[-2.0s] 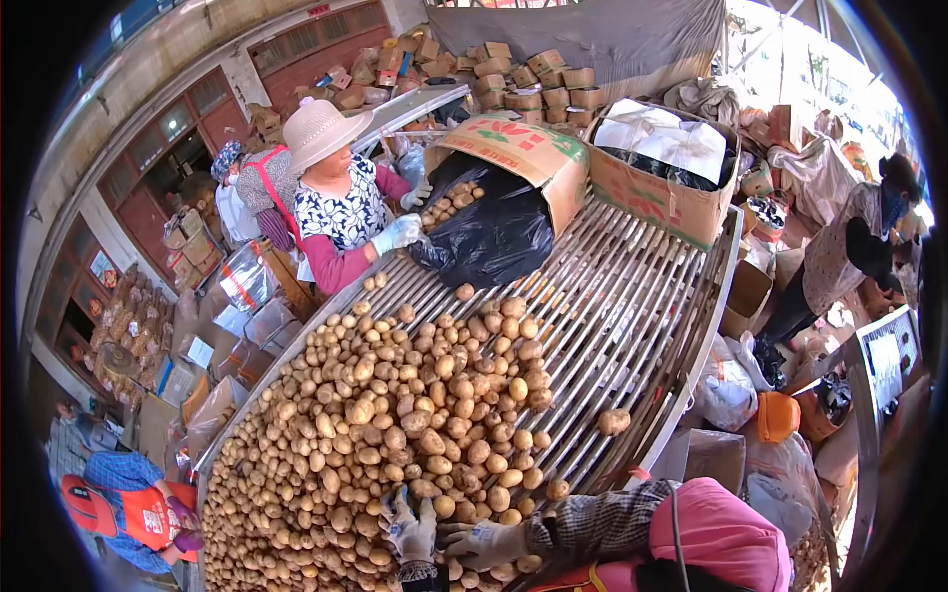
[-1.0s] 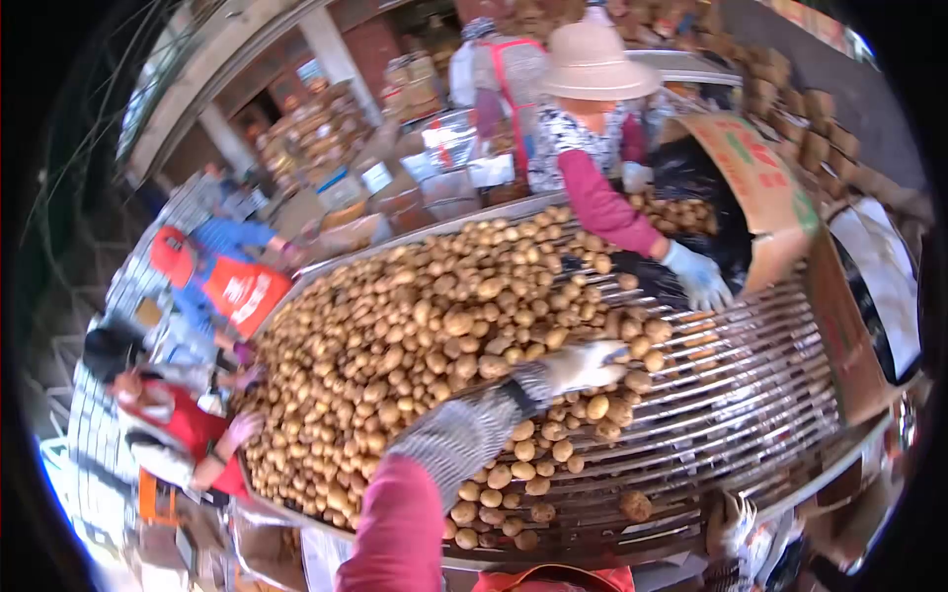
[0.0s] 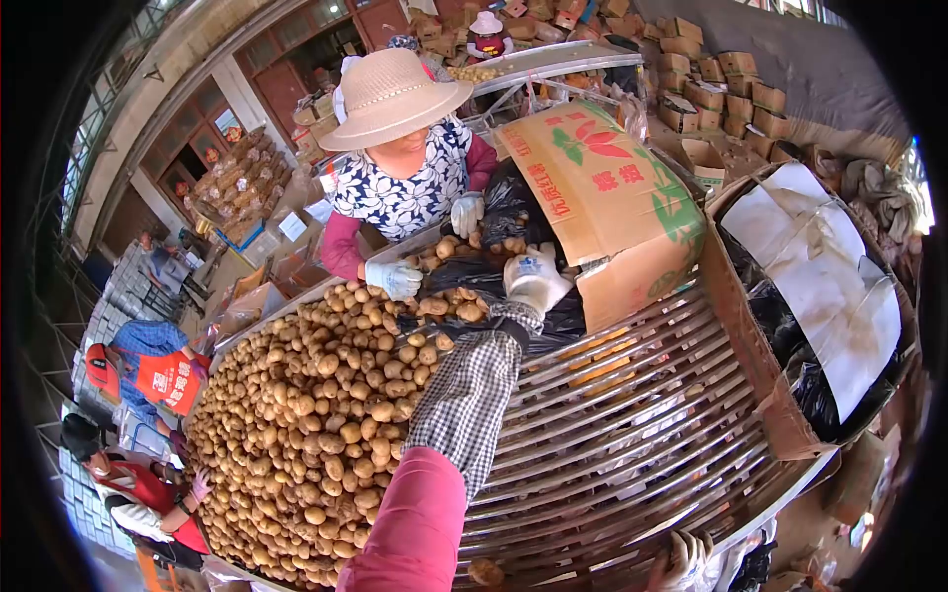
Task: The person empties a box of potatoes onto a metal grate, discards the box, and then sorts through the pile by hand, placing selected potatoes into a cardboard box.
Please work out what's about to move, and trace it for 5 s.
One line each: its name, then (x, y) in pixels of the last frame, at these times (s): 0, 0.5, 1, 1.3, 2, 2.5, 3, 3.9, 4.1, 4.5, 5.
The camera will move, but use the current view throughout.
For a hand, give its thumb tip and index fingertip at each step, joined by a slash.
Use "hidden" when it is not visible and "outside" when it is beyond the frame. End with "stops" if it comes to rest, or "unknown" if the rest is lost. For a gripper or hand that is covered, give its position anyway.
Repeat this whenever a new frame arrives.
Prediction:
cardboard box with red and green leaf print: (604, 204) (604, 204) (604, 204) (604, 204) (604, 204) (604, 204) (594, 213) (590, 273) (573, 304) (468, 382) (406, 423)
black plastic liner bag: (518, 259) (505, 311) (486, 293) (499, 261) (475, 273) (473, 265) (506, 275) stops
left hand: (570, 273)/(544, 252) (563, 435)/(554, 424) (504, 466)/(503, 454) (587, 334)/(553, 307) (569, 425)/(565, 407) (556, 378)/(539, 343) (578, 301)/(599, 286) (577, 373)/(593, 369) (553, 448)/(557, 435) (443, 517)/(439, 503) (335, 480)/(349, 464)
right hand: (669, 546)/(676, 530) (664, 548)/(669, 542) (662, 547)/(665, 541) (664, 546)/(669, 539) (663, 546)/(667, 541) (663, 544)/(665, 540) (664, 495)/(672, 477) (652, 288)/(682, 287) (627, 369)/(662, 364) (386, 525)/(409, 510) (283, 501)/(297, 519)

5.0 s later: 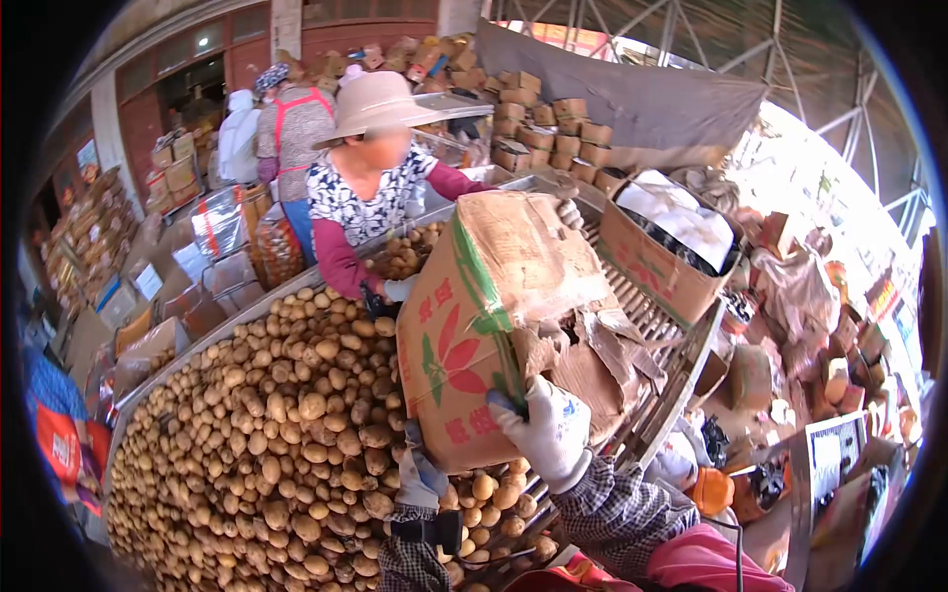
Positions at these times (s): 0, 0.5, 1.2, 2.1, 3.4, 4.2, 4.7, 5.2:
cardboard box with red and green leaf print: (511, 329) (539, 346) (514, 318) (326, 353) hidden outside (857, 266) hidden
black plastic liner bag: (379, 300) (379, 300) (379, 300) (379, 300) (379, 300) (379, 300) (379, 300) (397, 396)
left hand: (435, 440)/(439, 418) (438, 433)/(468, 422) (482, 431)/(500, 416) (209, 497)/(213, 479) unknown
right hand: (497, 404)/(530, 401) (663, 387)/(682, 361) (643, 309)/(632, 306) (544, 276)/(525, 234) unknown

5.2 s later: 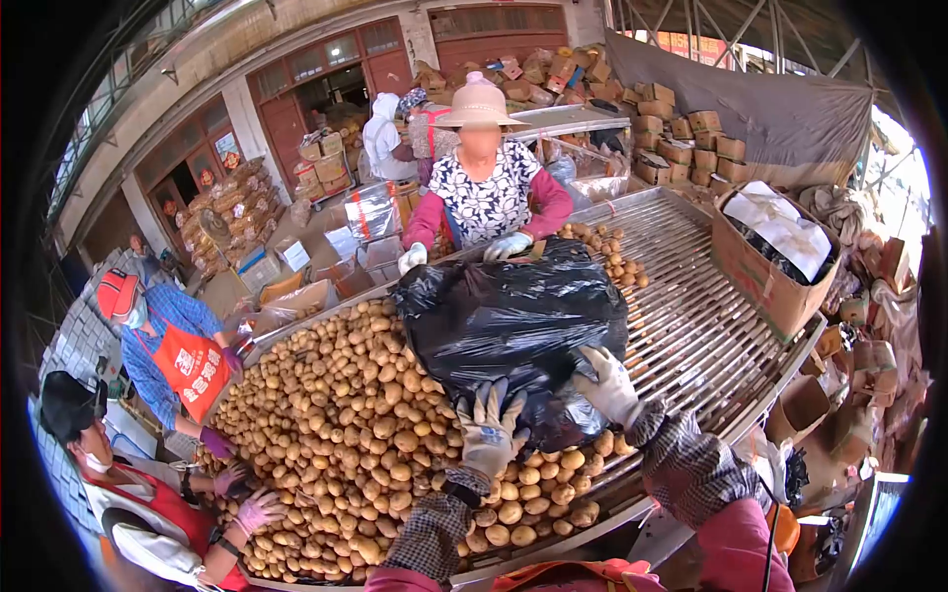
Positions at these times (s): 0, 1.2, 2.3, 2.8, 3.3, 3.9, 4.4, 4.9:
black plastic liner bag: (511, 333) (501, 334) (601, 343) (584, 347) (614, 337) (620, 348) (640, 297) (668, 312)
left hand: (527, 433)/(520, 393) (479, 406)/(450, 385) (669, 374)/(662, 373) (655, 397)/(638, 388) (573, 464)/(561, 457) (604, 448)/(583, 431) (598, 420)/(582, 397) (665, 392)/(652, 350)
right hand: (576, 379)/(580, 350) (561, 352)/(565, 343) (631, 288)/(619, 263) (551, 339)/(539, 333) (672, 272)/(665, 253) (639, 466)/(634, 468) (726, 314)/(720, 340) (695, 298)/(697, 288)

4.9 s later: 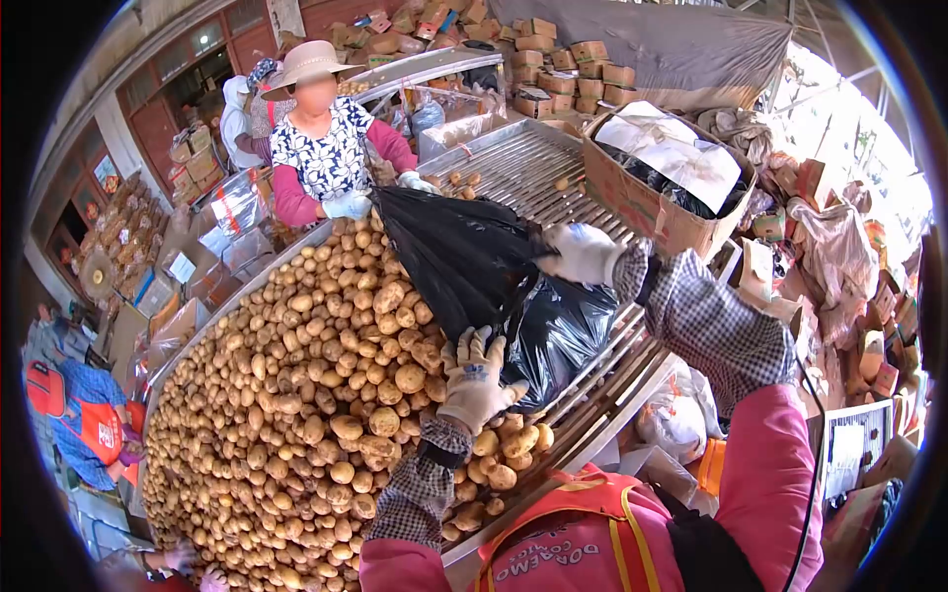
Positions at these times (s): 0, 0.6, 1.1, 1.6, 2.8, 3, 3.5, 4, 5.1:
black plastic liner bag: (504, 289) (497, 274) (507, 254) (461, 210) (469, 191) (476, 225) (493, 180) (362, 106) (463, 38)
left hand: (523, 383)/(498, 332) (517, 315)/(505, 296) (452, 279)/(455, 266) (396, 192)/(396, 187) (438, 166)/(434, 164) (440, 208)/(431, 195) (456, 153)/(458, 150) (261, 40)/(268, 42) (403, 177)/(402, 173)
right hand: (543, 263)/(548, 246) (575, 275)/(582, 270) (566, 221)/(564, 215) (496, 231)/(486, 210) (452, 147)/(441, 134) (484, 245)/(478, 215) (506, 198)/(503, 190) (344, 44)/(351, 41) outside

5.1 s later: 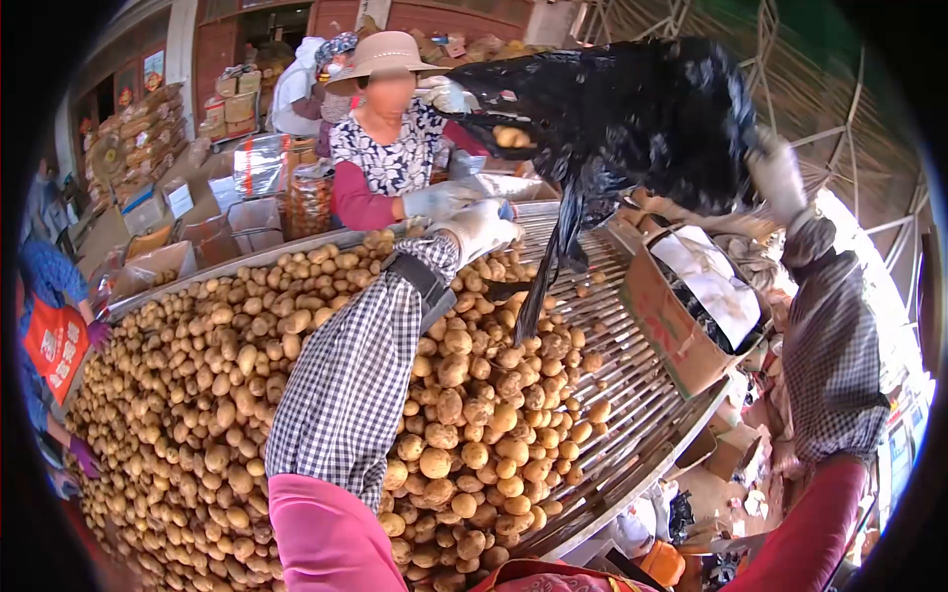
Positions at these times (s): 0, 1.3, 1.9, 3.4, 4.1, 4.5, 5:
black plastic liner bag: (622, 126) (733, 374) (698, 301) (673, 430) (650, 435) (654, 436) (642, 443)
left hand: (522, 236)/(518, 230) (701, 308)/(708, 288) (731, 320)/(724, 302) (610, 435)/(606, 401) (571, 454)/(571, 422) (593, 451)/(582, 444) (618, 473)/(625, 447)
right hand: (750, 155)/(745, 137) (765, 443)/(764, 423) (658, 324)/(653, 309) (632, 430)/(640, 398) (617, 444)/(627, 412) (589, 462)/(589, 434) (610, 433)/(610, 424)

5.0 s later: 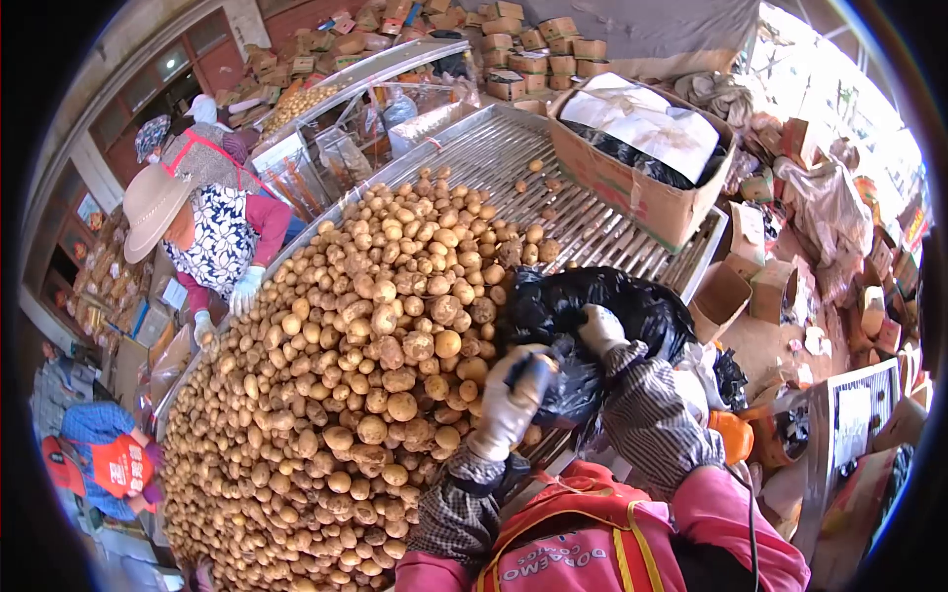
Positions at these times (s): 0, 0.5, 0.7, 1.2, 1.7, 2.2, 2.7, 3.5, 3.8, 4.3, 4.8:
black plastic liner bag: (592, 329) (589, 326) (589, 329) (587, 314) (590, 311) (595, 307) (611, 299) (710, 384) (681, 369) (669, 407) (758, 356)
white woven sack with orange stripes: (693, 382) (693, 382) (693, 382) (693, 382) (693, 382) (693, 382) (693, 382) (693, 382) (693, 382) (722, 363) (718, 356)
left hand: (534, 378)/(539, 345) (473, 337)/(477, 330) (462, 338)/(473, 329) (489, 336)/(475, 315) (463, 307)/(471, 302) (541, 314)/(537, 295) (617, 300)/(610, 293) (678, 310)/(694, 286) (677, 307)/(684, 287) (718, 371)/(708, 365) (718, 337)/(704, 331)
right hand: (572, 324)/(572, 314) (497, 365)/(493, 335) (498, 381)/(486, 364) (482, 326)/(477, 311) (603, 266)/(605, 240) (617, 285)/(615, 266) (624, 297)/(621, 268) (730, 348)/(730, 344) (707, 365)/(707, 364) (674, 399)/(673, 387) (770, 359)/(774, 357)

